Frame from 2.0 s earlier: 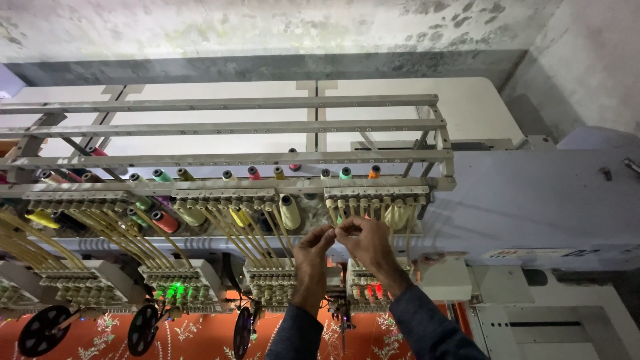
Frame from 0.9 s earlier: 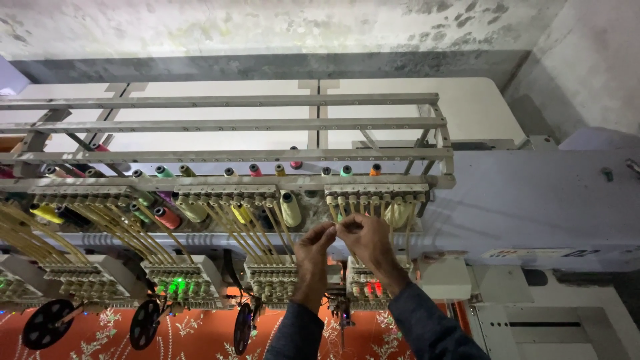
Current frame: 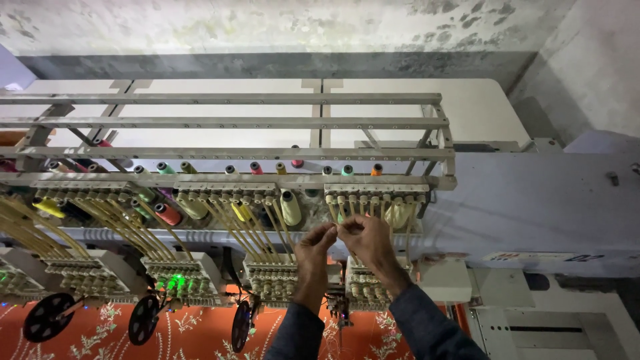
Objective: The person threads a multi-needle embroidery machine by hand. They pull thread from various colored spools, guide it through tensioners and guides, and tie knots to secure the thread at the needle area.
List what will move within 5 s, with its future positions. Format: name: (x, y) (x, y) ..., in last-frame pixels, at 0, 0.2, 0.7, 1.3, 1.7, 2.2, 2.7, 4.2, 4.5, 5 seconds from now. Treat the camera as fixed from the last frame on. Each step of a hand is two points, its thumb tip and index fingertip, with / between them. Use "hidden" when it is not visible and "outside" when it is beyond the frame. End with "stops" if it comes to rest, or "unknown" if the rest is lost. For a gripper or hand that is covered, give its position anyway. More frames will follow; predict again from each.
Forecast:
thin pale green thread: (337, 226) (336, 225) (334, 225) (333, 229) (328, 241) (341, 254) (347, 268) (351, 284) stops
left hand: (342, 226)/(336, 222) (341, 226)/(336, 222) (340, 226)/(335, 222) (336, 229)/(332, 224) (330, 243)/(328, 239) (342, 257)/(341, 252) (347, 273)/(346, 262) (349, 287)/(350, 275) stops
right hand: (337, 229)/(338, 230) (337, 227)/(339, 228) (335, 226)/(335, 225) (332, 227)/(333, 232) (330, 240)/(330, 237) (339, 256)/(344, 250) (346, 271)/(351, 264) (351, 288)/(353, 285) stops

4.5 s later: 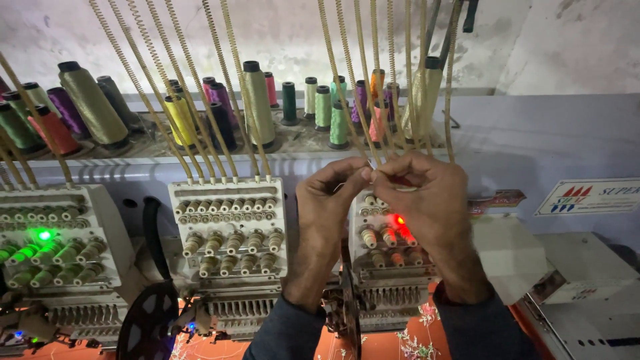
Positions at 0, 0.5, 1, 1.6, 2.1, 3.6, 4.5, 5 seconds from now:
thin pale green thread: (373, 170) (373, 170) (372, 171) (371, 171) (368, 172) (358, 203) stops
left hand: (373, 169)/(368, 159) (372, 168)/(368, 157) (373, 169)/(367, 158) (371, 171)/(365, 159) (370, 169)/(365, 160) (366, 206)/(357, 198) stops
right hand: (369, 178)/(375, 168) (370, 176)/(377, 167) (369, 179)/(376, 167) (369, 179)/(372, 171) (369, 178)/(372, 171) (360, 208)/(362, 198) (361, 210)/(362, 204) (360, 212)/(361, 204)

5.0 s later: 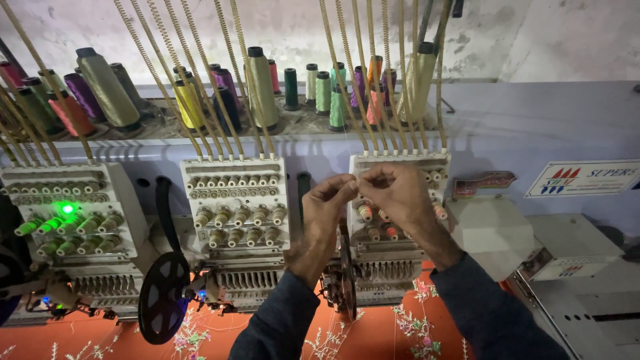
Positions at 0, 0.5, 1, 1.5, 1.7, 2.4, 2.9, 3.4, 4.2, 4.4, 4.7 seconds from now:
left hand: (359, 180)/(354, 174) (361, 179)/(356, 173) (355, 184)/(353, 178) (358, 174)/(359, 174) (350, 173)/(354, 177) (339, 172)/(344, 182) (331, 167)/(338, 177) (308, 165)/(316, 173) (352, 195)/(347, 198) (337, 181)/(338, 189) (316, 160)/(324, 180)
right hand: (357, 186)/(358, 179) (354, 178)/(356, 175) (352, 181)/(357, 175) (351, 187)/(353, 180) (350, 188)/(352, 181) (348, 186)/(351, 182) (346, 185)/(350, 181) (354, 183)/(357, 178) (354, 188)/(354, 186) (357, 185)/(354, 172) (359, 175)/(352, 165)

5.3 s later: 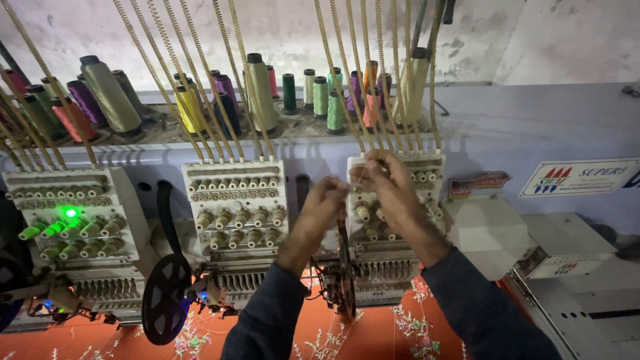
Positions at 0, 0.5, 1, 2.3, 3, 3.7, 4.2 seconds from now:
thin pale green thread: (355, 185) (357, 191) (357, 194) (355, 197) (349, 183) (351, 169) (359, 161)
left hand: (345, 185)/(346, 191) (354, 209)/(361, 204) (347, 197)/(362, 199) (349, 212)/(356, 217) (305, 272)/(290, 276) (369, 208)/(352, 181) (357, 182)/(354, 160)
right hand: (374, 161)/(367, 159) (361, 169)/(354, 165) (356, 175)/(350, 173) (363, 171)/(356, 167) (372, 164)/(363, 158) (354, 176)/(354, 163) (363, 170)/(361, 159)

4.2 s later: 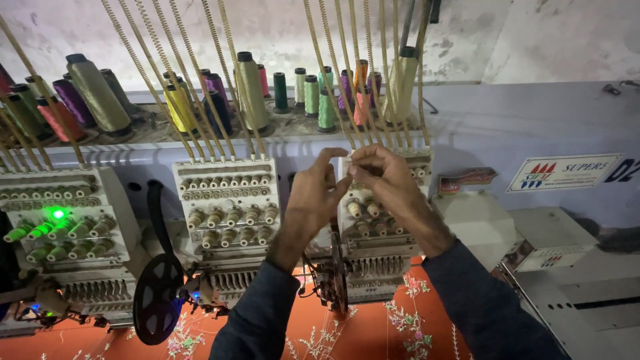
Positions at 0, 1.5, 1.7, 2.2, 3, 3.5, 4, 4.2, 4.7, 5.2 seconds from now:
thin pale green thread: (349, 158) (342, 173) (342, 172) (343, 172) (343, 170) (341, 171) (340, 172) (339, 174) stops
left hand: (347, 180)/(344, 158) (338, 175)/(340, 171) (339, 175)/(341, 171) (341, 175)/(340, 170) (336, 177)/(337, 172) (337, 174)/(339, 169) (334, 178)/(335, 175) (334, 180)/(335, 176) stops
right hand: (352, 167)/(351, 156) (350, 166)/(348, 180) (345, 172)/(345, 176) (353, 166)/(351, 191) (351, 164)/(349, 189) (351, 167)/(351, 190) (343, 179)/(344, 189) (341, 176)/(339, 190) (338, 190)/(340, 183) (340, 183)/(340, 180)

